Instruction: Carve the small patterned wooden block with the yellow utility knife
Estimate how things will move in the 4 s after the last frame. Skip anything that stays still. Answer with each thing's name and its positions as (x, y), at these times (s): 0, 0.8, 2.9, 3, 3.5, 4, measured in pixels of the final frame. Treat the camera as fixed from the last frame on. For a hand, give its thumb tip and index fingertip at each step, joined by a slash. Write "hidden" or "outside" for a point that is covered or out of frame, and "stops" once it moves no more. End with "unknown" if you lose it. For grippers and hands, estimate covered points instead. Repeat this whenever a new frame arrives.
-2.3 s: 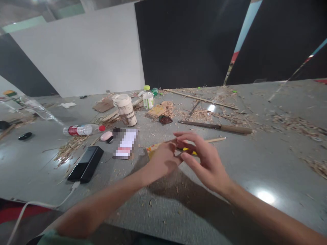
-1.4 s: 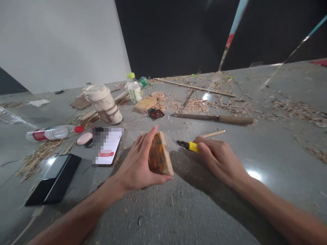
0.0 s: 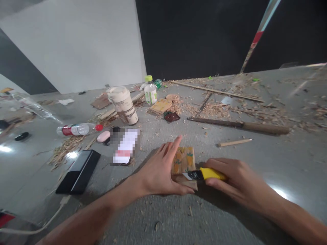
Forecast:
patterned wooden block: (185, 165) (183, 161) (180, 170) stops
yellow utility knife: (206, 174) (212, 177) (215, 164) (219, 167) (264, 179) (264, 179)
pink earbud case: (104, 137) (104, 137) (136, 139) (170, 153) (208, 173) (207, 166)
left hand: (195, 200)/(182, 135) (197, 199)/(178, 130) (137, 142)/(134, 137) (167, 155)/(165, 146) (210, 172)/(200, 173) (200, 156)/(198, 158)
right hand: (203, 180)/(211, 182) (210, 186)/(215, 185) (213, 160)/(212, 163) (205, 168)/(205, 165) (198, 178)/(216, 181) (209, 170)/(204, 161)

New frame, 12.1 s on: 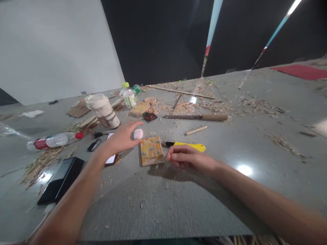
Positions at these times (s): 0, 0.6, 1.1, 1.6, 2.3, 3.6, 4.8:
patterned wooden block: (152, 151) (152, 151) (152, 151) (152, 151) (152, 151) (154, 150) (149, 138)
yellow utility knife: (185, 146) (185, 146) (185, 146) (185, 146) (180, 144) (178, 139) (180, 145)
pink earbud case: (138, 134) (136, 135) (133, 134) (128, 129) hidden (102, 135) (102, 135)
left hand: (141, 138)/(145, 124) (140, 139)/(141, 130) (136, 126)/(138, 130) (132, 128)/(131, 123) (101, 131)/(98, 132) (157, 166)/(159, 135) (156, 157)/(147, 122)
right hand: (170, 157)/(168, 161) (170, 158)/(168, 162) (169, 158)/(168, 162) (169, 157)/(168, 162) (180, 143)/(181, 144) (178, 143)/(179, 140) (182, 139)/(188, 150)

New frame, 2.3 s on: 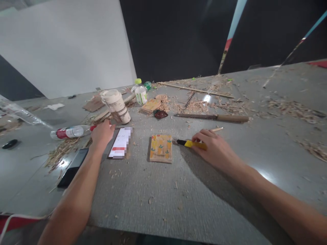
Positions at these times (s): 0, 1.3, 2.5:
patterned wooden block: (161, 148) (164, 148) (160, 136)
left hand: (113, 125)/(111, 126) (167, 165)/(170, 133) (167, 155)/(160, 119)
right hand: (192, 143)/(193, 144) (190, 143)/(191, 140) (196, 139)/(202, 151)

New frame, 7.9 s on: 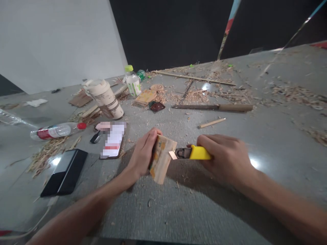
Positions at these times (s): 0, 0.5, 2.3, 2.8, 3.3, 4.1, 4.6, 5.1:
patterned wooden block: (162, 158) (158, 156) (159, 155) (159, 155) (177, 185) (157, 133) (163, 135) (164, 133)
yellow utility knife: (195, 153) (204, 139) (210, 124) (189, 151) (247, 91) (210, 124) stops
left hand: (156, 129)/(160, 142) (155, 129)/(158, 141) (160, 130)/(161, 142) (157, 129)/(159, 140) (167, 136)/(168, 152) (147, 123)/(148, 128) (164, 132)/(156, 124) (163, 134)/(158, 127)
right hand: (195, 150)/(201, 156) (199, 141)/(208, 147) (206, 129)/(211, 134) (197, 151)/(197, 153) (232, 100)/(234, 115) (203, 126)/(210, 134) stops

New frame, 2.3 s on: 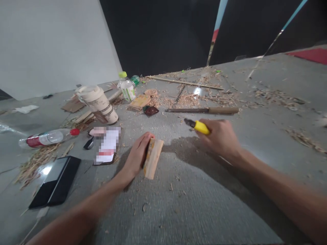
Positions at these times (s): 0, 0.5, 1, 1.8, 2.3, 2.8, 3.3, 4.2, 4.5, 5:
patterned wooden block: (153, 158) (153, 159) (169, 186) (151, 137) (156, 138) (157, 137) (150, 132) stops
yellow utility knife: (200, 127) (181, 152) (229, 95) (200, 126) (200, 126) (200, 127) (200, 127) stops
left hand: (152, 133)/(154, 145) (150, 133)/(152, 143) (159, 139)/(161, 155) (140, 127)/(141, 132) (157, 135)/(149, 128) (157, 138)/(152, 130) (148, 131)/(146, 125) stops
right hand: (197, 131)/(201, 135) (188, 153)/(189, 155) (217, 104)/(220, 117) (194, 129)/(200, 136) (192, 130)/(201, 137) (192, 129)/(201, 136) (191, 130)/(199, 136) stops

